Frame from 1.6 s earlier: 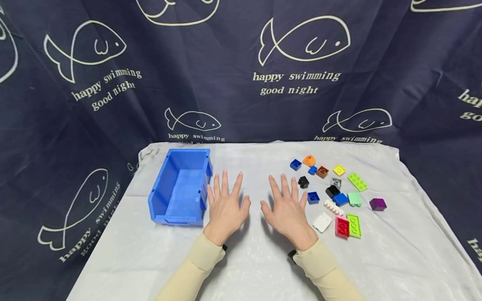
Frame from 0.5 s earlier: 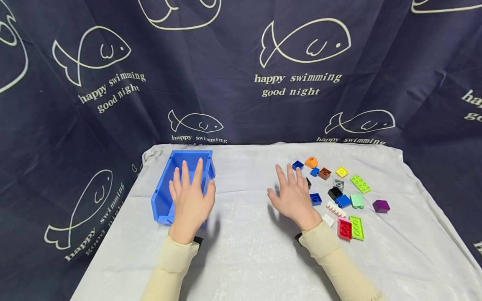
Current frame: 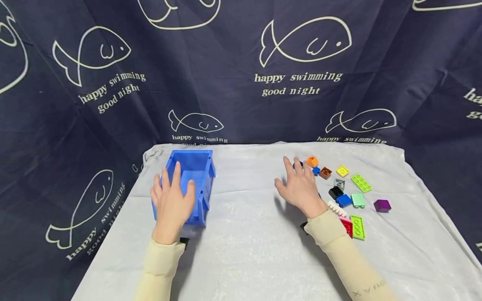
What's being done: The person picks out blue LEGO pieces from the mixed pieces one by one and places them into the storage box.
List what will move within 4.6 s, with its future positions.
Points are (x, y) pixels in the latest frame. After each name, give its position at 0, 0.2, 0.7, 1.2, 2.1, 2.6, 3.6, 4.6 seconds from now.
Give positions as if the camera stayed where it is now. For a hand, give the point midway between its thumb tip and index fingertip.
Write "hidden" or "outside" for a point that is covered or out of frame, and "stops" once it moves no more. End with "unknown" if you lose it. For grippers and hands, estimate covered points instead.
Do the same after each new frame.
left hand: (188, 173) (179, 173) (165, 180) (162, 186) stops
right hand: (286, 168) (288, 166) (290, 162) (296, 156) (301, 160) (299, 162) stops

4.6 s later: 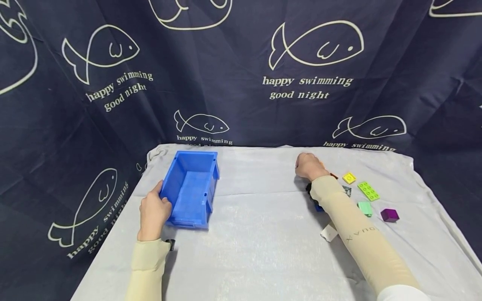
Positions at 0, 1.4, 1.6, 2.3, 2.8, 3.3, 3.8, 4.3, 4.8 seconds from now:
dark blue square LEGO brick: hidden (277, 159) (271, 157) (245, 157) (228, 154) (210, 155) (190, 161) (177, 169) hidden
right hand: (304, 169) (280, 161) (274, 160) (248, 158) (230, 156) (211, 157) (193, 163) (182, 171) (179, 175)

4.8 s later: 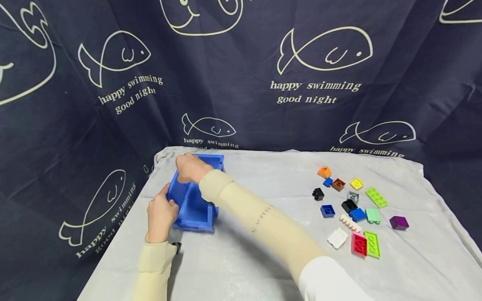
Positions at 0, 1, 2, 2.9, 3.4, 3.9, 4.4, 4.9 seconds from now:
right hand: (187, 176) (185, 178) (188, 178) (190, 181) (185, 173) (195, 154) (214, 138) (249, 133)

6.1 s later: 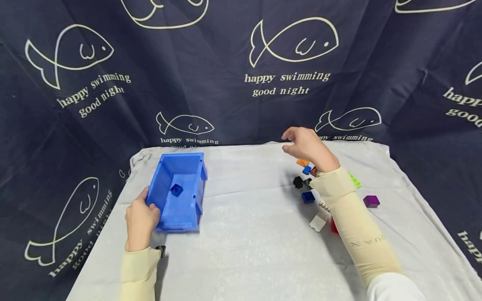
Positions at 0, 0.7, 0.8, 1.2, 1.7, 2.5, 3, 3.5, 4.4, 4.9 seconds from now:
small blue LEGO piece: (307, 170) (307, 170) (307, 170) (306, 167) (304, 164) (303, 165) (303, 165) (302, 164) (289, 157) (280, 155)
right hand: (288, 143) (305, 158) (306, 161) (311, 169) (310, 170) (309, 172) (310, 172) (309, 169) (294, 159) (284, 156)

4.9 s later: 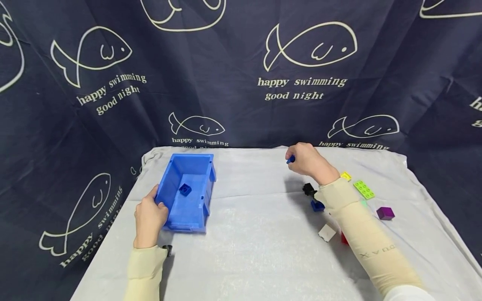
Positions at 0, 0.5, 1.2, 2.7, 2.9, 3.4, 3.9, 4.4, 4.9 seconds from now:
small blue LEGO piece: (291, 160) (275, 156) (254, 155) (181, 167) (174, 168) (163, 170) hidden hidden hidden
right hand: (295, 162) (279, 158) (256, 157) (182, 170) (175, 171) (168, 172) (176, 166) (178, 170) (180, 174)

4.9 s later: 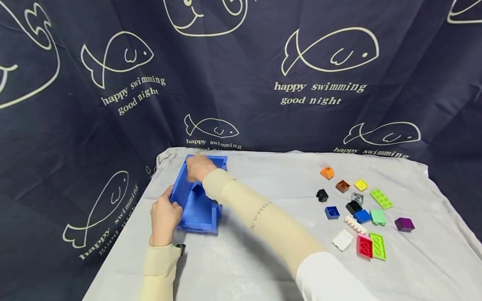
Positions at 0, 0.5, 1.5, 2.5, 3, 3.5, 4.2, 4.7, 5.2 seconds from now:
right hand: (195, 175) (196, 175) (197, 174) (198, 166) (215, 158) (243, 159) (289, 171) (322, 181) (337, 190)

